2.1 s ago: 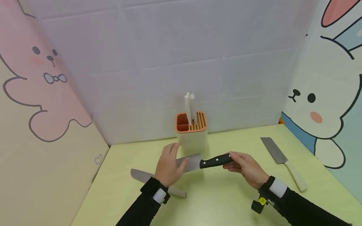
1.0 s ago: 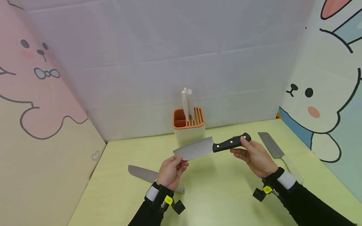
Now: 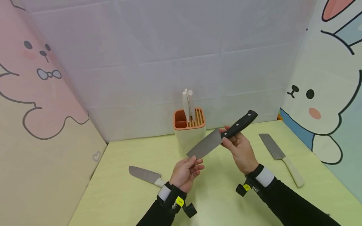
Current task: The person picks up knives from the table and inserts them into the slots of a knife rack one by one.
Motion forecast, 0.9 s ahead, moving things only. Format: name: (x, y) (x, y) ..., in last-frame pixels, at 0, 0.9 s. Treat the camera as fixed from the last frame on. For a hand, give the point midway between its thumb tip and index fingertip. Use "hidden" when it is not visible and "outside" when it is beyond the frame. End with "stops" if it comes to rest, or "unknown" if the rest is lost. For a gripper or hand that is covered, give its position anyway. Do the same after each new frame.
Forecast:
black-handled knife: (222, 135) (231, 93)
left hand: (197, 158) (183, 125)
right hand: (224, 133) (230, 89)

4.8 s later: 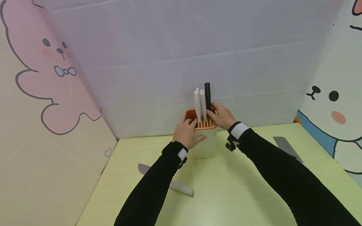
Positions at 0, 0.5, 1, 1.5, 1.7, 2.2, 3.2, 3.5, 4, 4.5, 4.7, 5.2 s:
white-handled santoku knife: (171, 184) (171, 184) (171, 184) (171, 184) (171, 184) (168, 183) (189, 186) (201, 187) (217, 189) (223, 182) (225, 179) (234, 179)
left hand: (201, 128) (200, 127) (183, 131) (165, 175) (163, 181) (166, 185) (169, 187) (172, 188) (173, 188) (171, 169) (173, 167) (184, 168)
right hand: (206, 107) (207, 108) (235, 111) (213, 165) (198, 180) (186, 193) (212, 194) (225, 195) (242, 195) (248, 179) (252, 178) (260, 171)

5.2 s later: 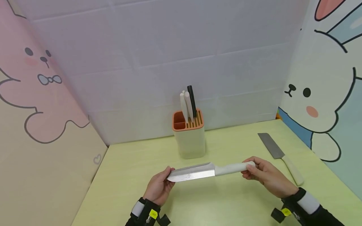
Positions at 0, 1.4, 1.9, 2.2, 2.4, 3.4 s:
white-handled santoku knife: (213, 171) (229, 142) (231, 116) (227, 97) (223, 91) (203, 88)
left hand: (173, 169) (194, 164) (182, 158) (171, 137) (174, 131) (190, 127)
right hand: (244, 166) (231, 137) (235, 107) (229, 88) (224, 81) (199, 85)

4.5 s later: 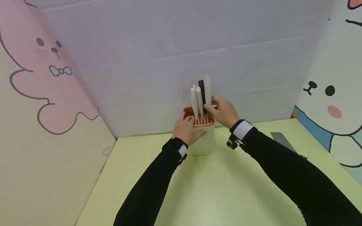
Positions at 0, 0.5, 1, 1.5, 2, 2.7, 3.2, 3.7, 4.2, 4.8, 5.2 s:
cream-handled cleaver: (290, 148) (290, 148) (290, 148) (290, 148) (290, 148) (302, 161) (298, 160) (284, 162) (254, 186) (240, 193) (243, 179)
right hand: (205, 101) (204, 108) (204, 110) (228, 120) (286, 156) (305, 171) (305, 167) (287, 162) (260, 177) (251, 179) (256, 148)

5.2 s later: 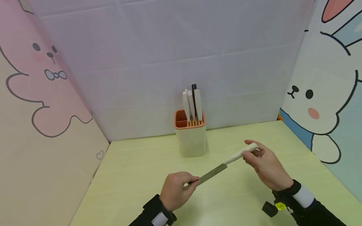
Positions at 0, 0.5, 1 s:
cream-handled cleaver: (223, 166) (229, 157) (229, 149)
left hand: (199, 182) (214, 180) (215, 178)
right hand: (243, 147) (236, 143) (236, 128)

